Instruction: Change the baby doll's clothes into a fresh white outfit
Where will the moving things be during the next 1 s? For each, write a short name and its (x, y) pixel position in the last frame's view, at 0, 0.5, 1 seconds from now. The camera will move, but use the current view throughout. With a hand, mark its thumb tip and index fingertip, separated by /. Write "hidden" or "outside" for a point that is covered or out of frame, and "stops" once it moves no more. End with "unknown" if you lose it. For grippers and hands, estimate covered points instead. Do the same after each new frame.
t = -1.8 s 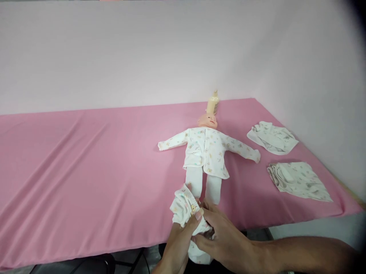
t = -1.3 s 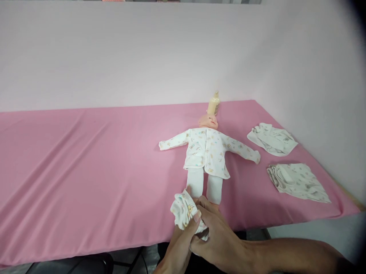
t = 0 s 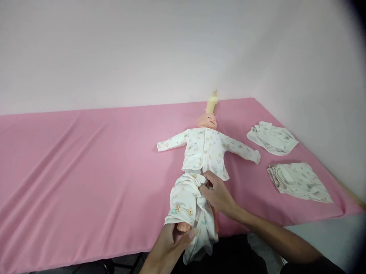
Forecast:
left hand: (194, 225)/(187, 232) (178, 223)/(180, 224) (204, 206)/(202, 190)
right hand: (204, 187)/(205, 186) (208, 190)/(204, 181) (214, 252)/(216, 247)

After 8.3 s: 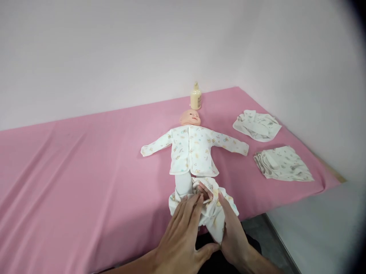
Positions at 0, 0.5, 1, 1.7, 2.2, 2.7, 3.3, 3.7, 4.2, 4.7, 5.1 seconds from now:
white patterned baby pants: (209, 207) (210, 211) (205, 212) (198, 221) (198, 223) (196, 227) (199, 235) (203, 239) (206, 244) (204, 240) (199, 235)
left hand: (211, 246)/(204, 198) (209, 242)/(213, 206) (201, 233)/(210, 225) (186, 229)/(199, 222) (180, 234)/(200, 231) (179, 239)/(195, 236) (193, 239)/(207, 230) (195, 236)/(210, 227) (193, 241)/(212, 232) (189, 237)/(204, 227) (186, 229)/(203, 220)
right hand: (218, 193)/(201, 188) (211, 201)/(199, 191) (226, 264)/(198, 222) (211, 238)/(201, 217) (210, 197)/(208, 191) (214, 185)/(210, 202) (204, 186)/(201, 190) (205, 188)/(202, 194) (197, 200)/(198, 190) (198, 202)/(197, 195) (198, 203)/(199, 197)

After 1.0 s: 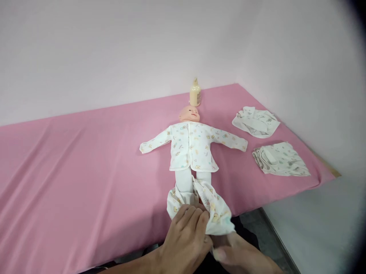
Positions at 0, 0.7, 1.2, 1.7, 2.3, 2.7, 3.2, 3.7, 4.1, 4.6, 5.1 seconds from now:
white patterned baby pants: (205, 205) (198, 215) (198, 217) (196, 221) (200, 229) (203, 232) (206, 236) (204, 233) (199, 228) (201, 227) (205, 226)
left hand: (201, 227)/(210, 219) (186, 222)/(199, 216) (180, 227)/(200, 224) (179, 232)/(195, 229) (193, 232)/(207, 223) (195, 230)/(210, 220) (194, 234)/(212, 225) (189, 230)/(204, 220) (187, 223)/(203, 214) (198, 223)/(210, 205) (206, 217)/(211, 211)
right hand: (226, 254)/(199, 215) (211, 231)/(201, 211) (209, 192)/(208, 186) (214, 179)/(210, 196) (204, 181)/(201, 185) (205, 183)/(202, 189) (197, 195)/(197, 186) (197, 197)/(197, 190) (198, 198)/(199, 192) (201, 196)/(202, 191) (217, 236)/(213, 190)

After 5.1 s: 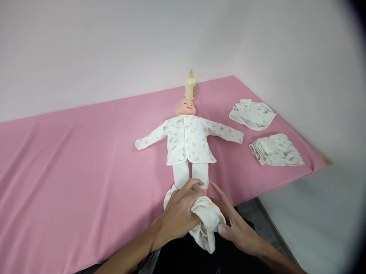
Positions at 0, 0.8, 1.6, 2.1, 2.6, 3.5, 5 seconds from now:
white patterned baby pants: (204, 218) (198, 207) (203, 204) (200, 209) (201, 215) (203, 210) (196, 199)
left hand: (205, 209)/(209, 203) (201, 198)/(209, 190) (202, 196)/(209, 190) (203, 212)/(209, 185) (200, 216)/(210, 193) (195, 213)/(210, 197) (189, 200)/(197, 181)
right hand: (216, 226)/(211, 183) (210, 202)/(207, 185) (204, 210)/(204, 191) (207, 210)/(206, 199) (207, 213)/(202, 199) (213, 207)/(212, 210) (209, 200)/(208, 183)

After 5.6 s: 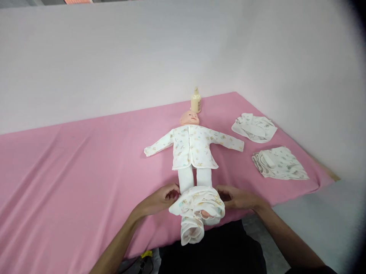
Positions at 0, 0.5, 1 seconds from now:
white patterned baby pants: (197, 210) (196, 207) (196, 198)
left hand: (181, 197)/(182, 197) (178, 188)/(176, 190) (176, 177)/(175, 180)
right hand: (219, 208)/(211, 200) (221, 220)/(213, 212) (214, 181)/(216, 183)

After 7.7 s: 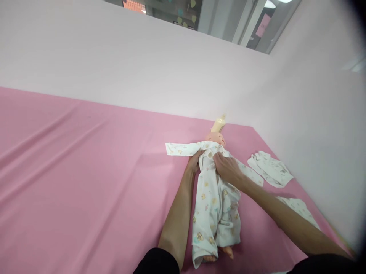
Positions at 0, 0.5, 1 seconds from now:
right hand: (219, 162)/(216, 162) (203, 180)/(208, 176) (200, 177)/(206, 178)

